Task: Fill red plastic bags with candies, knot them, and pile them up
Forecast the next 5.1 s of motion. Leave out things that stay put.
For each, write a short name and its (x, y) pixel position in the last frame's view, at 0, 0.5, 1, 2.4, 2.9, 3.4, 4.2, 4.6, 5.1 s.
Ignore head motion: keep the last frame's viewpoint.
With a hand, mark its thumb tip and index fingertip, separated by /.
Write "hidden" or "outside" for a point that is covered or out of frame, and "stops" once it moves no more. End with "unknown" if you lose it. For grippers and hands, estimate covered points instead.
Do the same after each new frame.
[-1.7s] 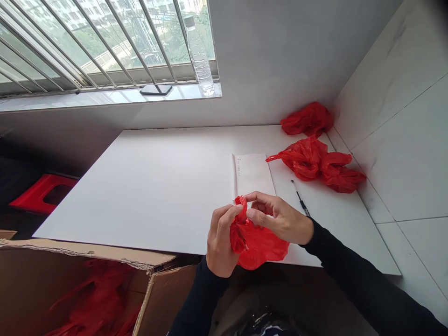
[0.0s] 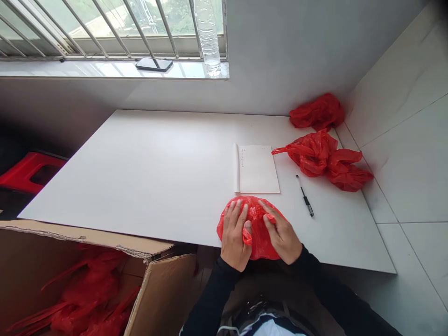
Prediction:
red plastic bag of candies: (253, 227) (253, 253) outside hidden hidden hidden hidden hidden hidden
red plastic bag of candies: (317, 147) (317, 147) (317, 147) (317, 147) (312, 146) (306, 146) (255, 211) (256, 210) (258, 208)
left hand: (246, 225)/(248, 206) (252, 248)/(243, 240) outside unknown
right hand: (264, 218)/(257, 201) (271, 263)/(263, 246) (249, 274)/(247, 234) (237, 232)/(229, 216) (308, 158)/(313, 147) (333, 146)/(329, 141) (296, 206)/(287, 201) (302, 197)/(298, 199) (300, 227)/(300, 215)

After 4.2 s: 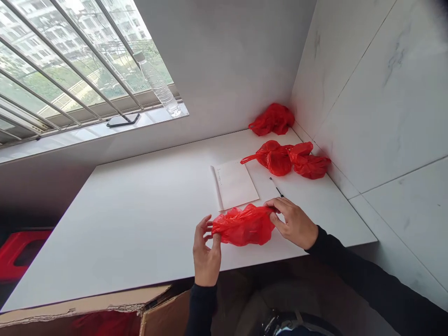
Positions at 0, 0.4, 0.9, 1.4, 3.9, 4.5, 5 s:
red plastic bag of candies: (244, 226) (240, 225) (235, 224) (229, 225) (245, 239) (237, 242) (233, 253)
left hand: (219, 228)/(214, 216) (206, 227)/(203, 218) (201, 230)/(207, 225) (196, 236)/(198, 230) unknown
right hand: (272, 212)/(263, 209) (271, 203)/(271, 204) (255, 236)/(246, 227) (246, 224)/(246, 227) (273, 241)/(270, 244) (275, 215)/(276, 188) (250, 240)/(239, 226)

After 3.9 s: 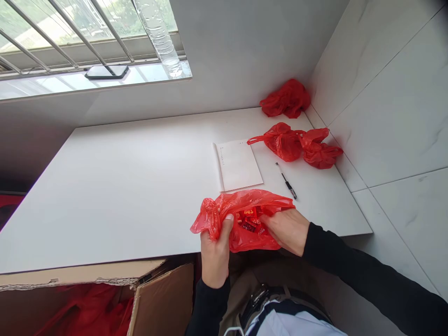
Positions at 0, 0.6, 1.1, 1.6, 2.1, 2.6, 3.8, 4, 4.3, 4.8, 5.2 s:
red plastic bag of candies: (246, 220) (247, 222) (249, 232) (259, 230) (254, 226) (243, 225) (257, 235) (248, 226) (251, 225) (253, 231) (253, 231)
right hand: (274, 224)/(270, 227) (282, 199)/(290, 171) (268, 223)/(256, 206) (266, 208)/(255, 206) (307, 168)/(283, 179) (313, 154)/(287, 169) (256, 203)/(252, 203) (260, 216)/(259, 225) (251, 209)/(236, 198) (251, 217)/(251, 215) (249, 219)/(248, 215)

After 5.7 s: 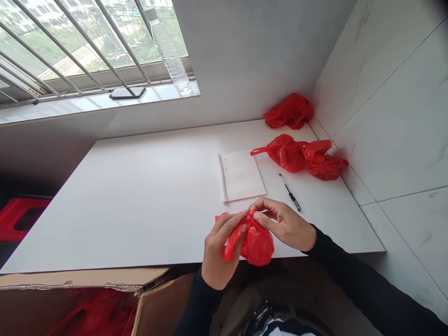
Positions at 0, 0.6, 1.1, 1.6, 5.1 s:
red plastic bag of candies: (255, 241) (253, 227) (251, 229) (250, 222) hidden
left hand: (242, 230)/(249, 215) (222, 231)/(228, 219) (209, 217)/(216, 234) (249, 231)/(242, 210) unknown
right hand: (254, 215)/(252, 218) (291, 216)/(277, 211) (284, 208)/(285, 223) (254, 229)/(249, 206) (246, 244)/(233, 234)

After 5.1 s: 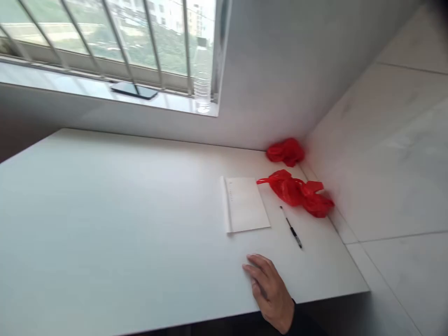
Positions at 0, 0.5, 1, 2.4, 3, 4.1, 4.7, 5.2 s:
red plastic bag of candies: (286, 188) (291, 180) (286, 189) (258, 242) (249, 247) (252, 256) stops
right hand: (270, 283)/(257, 267) (311, 180)/(313, 175) (330, 187)/(324, 184) (335, 245)/(330, 232) (305, 255)/(296, 258) (293, 250)/(289, 257) (276, 253)/(269, 245) (272, 244)/(268, 241)

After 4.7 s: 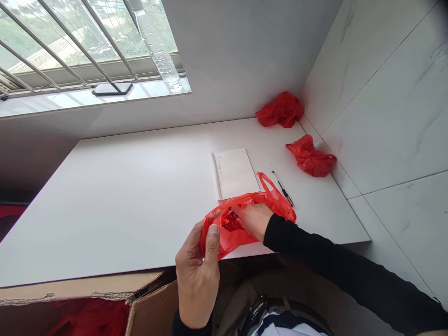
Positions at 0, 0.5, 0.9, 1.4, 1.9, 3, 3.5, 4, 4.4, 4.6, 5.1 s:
red plastic bag of candies: (238, 224) (239, 225) (235, 229) (235, 226) (236, 227) (275, 278) (253, 275) (231, 272) (235, 248) (237, 259) (235, 253)
left hand: (218, 230)/(220, 220) (221, 234)/(219, 214) (217, 234)/(213, 215) (216, 234)/(212, 215) (219, 234)/(216, 217) (273, 270)/(257, 228) unknown
right hand: (240, 219)/(236, 214) (238, 212)/(236, 211) (239, 229)/(236, 225) (247, 211)/(241, 210) (247, 215)/(239, 209) unknown

